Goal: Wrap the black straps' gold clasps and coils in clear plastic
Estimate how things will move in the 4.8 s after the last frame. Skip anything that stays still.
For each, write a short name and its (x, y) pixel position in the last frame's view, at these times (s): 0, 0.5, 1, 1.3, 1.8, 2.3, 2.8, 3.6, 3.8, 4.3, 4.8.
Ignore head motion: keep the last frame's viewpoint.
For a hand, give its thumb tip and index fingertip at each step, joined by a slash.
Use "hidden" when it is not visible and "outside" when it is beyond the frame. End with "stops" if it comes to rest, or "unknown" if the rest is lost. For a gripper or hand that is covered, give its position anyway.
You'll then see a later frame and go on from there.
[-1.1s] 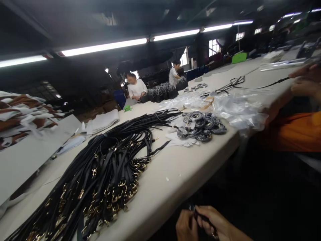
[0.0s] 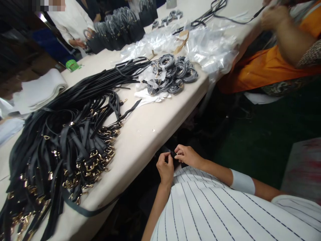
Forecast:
black strap with gold clasps: (174, 154) (170, 153) (171, 155) (167, 155) (168, 154) (168, 155) (169, 154) (171, 160) (172, 162) (171, 158) (172, 161)
clear plastic sleeve: (167, 151) (164, 151) (164, 150) (163, 151) (163, 149) (162, 153) (165, 152) (168, 158) (169, 160) (168, 157) (169, 160)
left hand: (169, 155)/(170, 154) (166, 155)/(168, 154) (168, 156)/(170, 155) (163, 155)/(164, 153) (164, 154)/(164, 153) (167, 159)/(169, 158) (169, 159)/(168, 157) (168, 160)/(169, 161) (170, 160)/(171, 159) (170, 160)/(168, 159) (170, 161)/(170, 162)
right hand: (176, 158)/(176, 155) (173, 153)/(171, 155) (170, 156)/(169, 155) (169, 156)/(168, 157) (169, 157)/(170, 157) (170, 157)/(170, 156) (170, 156)/(168, 155) (173, 161)/(174, 163) (176, 163)/(175, 166) (173, 159)/(173, 161) (175, 163)/(174, 167)

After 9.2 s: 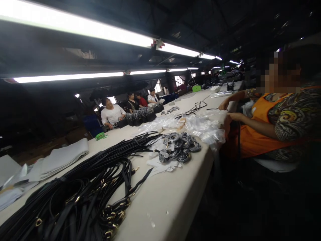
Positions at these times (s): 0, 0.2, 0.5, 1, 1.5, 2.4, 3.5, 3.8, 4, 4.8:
black strap with gold clasps: hidden outside outside (175, 200) (155, 175) (149, 176) (156, 188) (157, 190) (144, 179) (155, 174)
clear plastic sleeve: hidden outside outside outside (161, 214) (164, 214) (167, 212) (167, 209) (160, 212) (169, 212)

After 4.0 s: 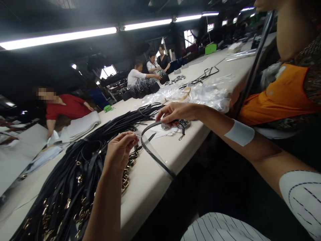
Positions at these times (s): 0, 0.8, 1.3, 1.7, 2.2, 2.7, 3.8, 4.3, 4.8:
black strap with gold clasps: (143, 135) (151, 129) (112, 103) (130, 130) (129, 134) (129, 130) (132, 138) (136, 153) (131, 147)
clear plastic sleeve: (156, 155) (162, 155) (145, 143) (148, 150) (145, 152) (142, 148) (137, 143) (141, 161) (140, 161)
left hand: (139, 132)/(137, 132) (148, 129)/(146, 130) (100, 82)/(97, 83) (118, 99)/(116, 99) (116, 101)/(114, 102) (113, 97)/(112, 96) (128, 120)/(132, 109) (138, 126)/(144, 128) (117, 119)/(126, 121)
right hand: (156, 125)/(154, 124) (144, 117)/(147, 114) (120, 71)/(120, 75) (115, 105)/(111, 106) (122, 104)/(115, 107) (119, 95)/(115, 100) (123, 90)/(113, 104) unknown

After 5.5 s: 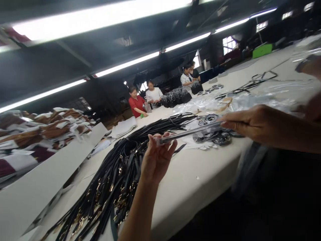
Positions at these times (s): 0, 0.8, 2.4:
black strap with gold clasps: (193, 131) (238, 139) (200, 150)
clear plastic sleeve: (193, 131) (238, 139) (195, 147)
left hand: (153, 132)/(160, 137) (215, 167)/(218, 163) (186, 147)/(179, 138)
right hand: (221, 129)/(215, 125) (279, 130)/(257, 122) (211, 165)/(209, 170)

